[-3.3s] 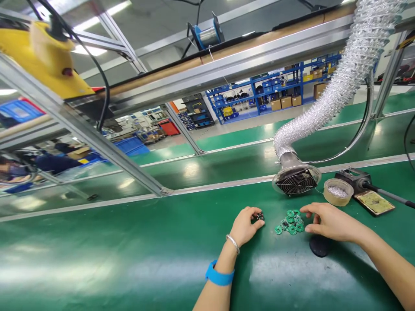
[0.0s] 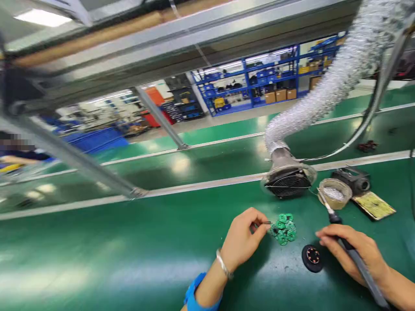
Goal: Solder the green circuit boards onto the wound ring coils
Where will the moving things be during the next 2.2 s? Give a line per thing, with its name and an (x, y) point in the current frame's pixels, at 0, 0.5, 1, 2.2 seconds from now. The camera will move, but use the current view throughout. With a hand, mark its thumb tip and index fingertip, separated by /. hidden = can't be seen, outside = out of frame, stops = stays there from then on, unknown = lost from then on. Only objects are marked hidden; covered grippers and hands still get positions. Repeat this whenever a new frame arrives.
soldering iron: (347, 244) (337, 257) (332, 258) (332, 257)
round green circuit board: (268, 225) (309, 252) (305, 251) (314, 257)
left hand: (267, 227)/(269, 229) (291, 242)/(294, 240) (304, 251)/(298, 263) (303, 255)/(309, 258)
right hand: (326, 242)/(322, 234) (316, 260)/(311, 246) (315, 260)/(304, 241) (323, 260)/(306, 250)

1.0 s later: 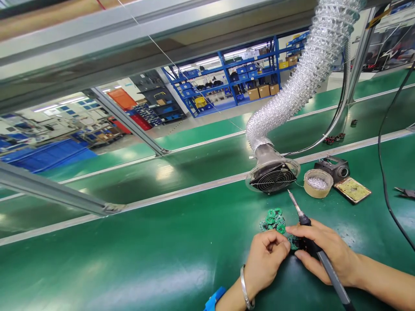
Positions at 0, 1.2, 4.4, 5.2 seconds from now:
round green circuit board: (292, 242) (302, 248) stops
left hand: (291, 243)/(287, 255) (292, 246)/(297, 249) (292, 249)/(297, 252) (295, 248)/(296, 256)
right hand: (302, 249)/(290, 234) (310, 248)/(293, 241) unknown

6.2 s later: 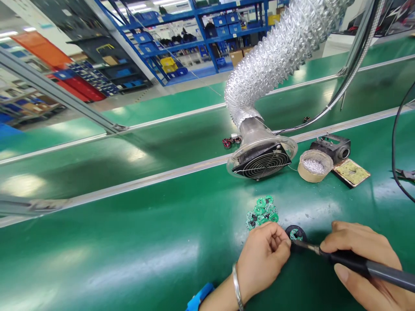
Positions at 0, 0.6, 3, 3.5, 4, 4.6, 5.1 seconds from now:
soldering iron: (360, 264) (359, 264) hidden hidden (363, 237) (323, 241) (322, 253)
bunch of red wound ring coils: (231, 142) (231, 142) (225, 196) (226, 210) stops
left hand: (286, 243)/(288, 251) (286, 242)/(288, 249) (245, 201)/(239, 176) unknown

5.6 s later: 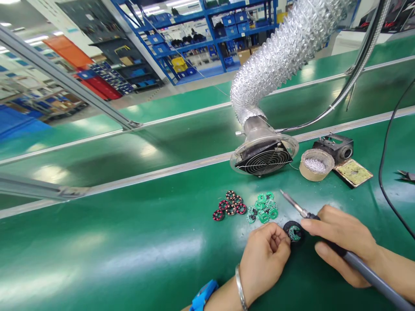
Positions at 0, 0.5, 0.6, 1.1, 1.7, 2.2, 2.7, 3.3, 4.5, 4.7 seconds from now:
soldering iron: (337, 246) (357, 257) (354, 254) (352, 253) (350, 247) (323, 237) (320, 234) stops
round green circuit board: (294, 233) (294, 233) (294, 233) (294, 233) (294, 233) (299, 233) (298, 233) (299, 235) (286, 265) (286, 265)
left hand: (285, 240)/(286, 250) (285, 241)/(288, 250) (285, 241)/(287, 249) (285, 242)/(287, 250) (285, 242)/(287, 250) (289, 243)/(290, 237) (284, 237)/(288, 238) (283, 242)/(296, 234) (265, 248)/(267, 226) (235, 214)/(243, 204)
right hand: (320, 244)/(302, 231) (340, 254)/(327, 254) (335, 255)/(324, 256) (336, 255)/(323, 255) (333, 247)/(314, 232) (305, 239)/(298, 233) (303, 238)/(297, 231) (305, 239)/(297, 229) (310, 233)/(297, 226) (309, 233)/(296, 227)

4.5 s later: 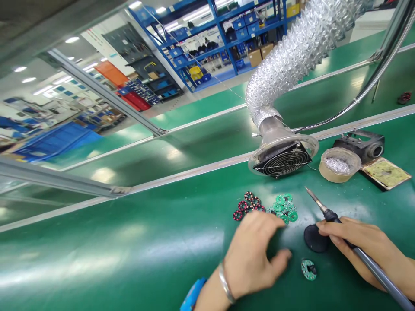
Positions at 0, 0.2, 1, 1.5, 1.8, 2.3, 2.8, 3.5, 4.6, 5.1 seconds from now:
soldering iron: (347, 239) (347, 239) (350, 238) (350, 240) (345, 229) (354, 231) (352, 228) (355, 240) (338, 242) (344, 253)
wound ring coil: hidden (261, 208) (316, 234) (315, 237) (315, 237) (315, 237) (315, 237) (315, 237) hidden hidden
round green circuit board: hidden hidden hidden (293, 215) (311, 213) (311, 212) (320, 227) (319, 226) (316, 239) (314, 233)
left hand: (287, 249)/(287, 228) (254, 214)/(262, 204) (313, 242)/(322, 246) (289, 217)/(292, 205) (307, 217)/(309, 209) (312, 219)/(311, 207) (306, 226)/(314, 224) (308, 234)/(313, 234) (307, 239)/(311, 242) (306, 238)/(310, 243)
right hand: (334, 238)/(320, 230) (334, 238)/(320, 231) (335, 232)/(324, 230) (332, 236)/(324, 232) (326, 221)/(319, 215) (329, 218)/(324, 218) (322, 232)/(321, 216) (334, 234)/(326, 232) (321, 243)/(311, 236) (329, 248)/(313, 244)

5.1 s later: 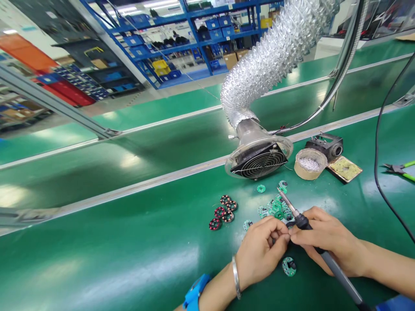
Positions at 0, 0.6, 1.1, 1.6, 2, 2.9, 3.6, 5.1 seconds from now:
soldering iron: (318, 244) (345, 250) (354, 261) (349, 258) (350, 259) (311, 245) (313, 238) (345, 249)
right hand: (305, 243)/(291, 242) (329, 248)/(315, 225) (335, 261)/(323, 258) (332, 259)/(320, 255) (337, 260)/(324, 254) (301, 237)/(286, 234) (298, 238)/(286, 231) (330, 254)/(317, 247)

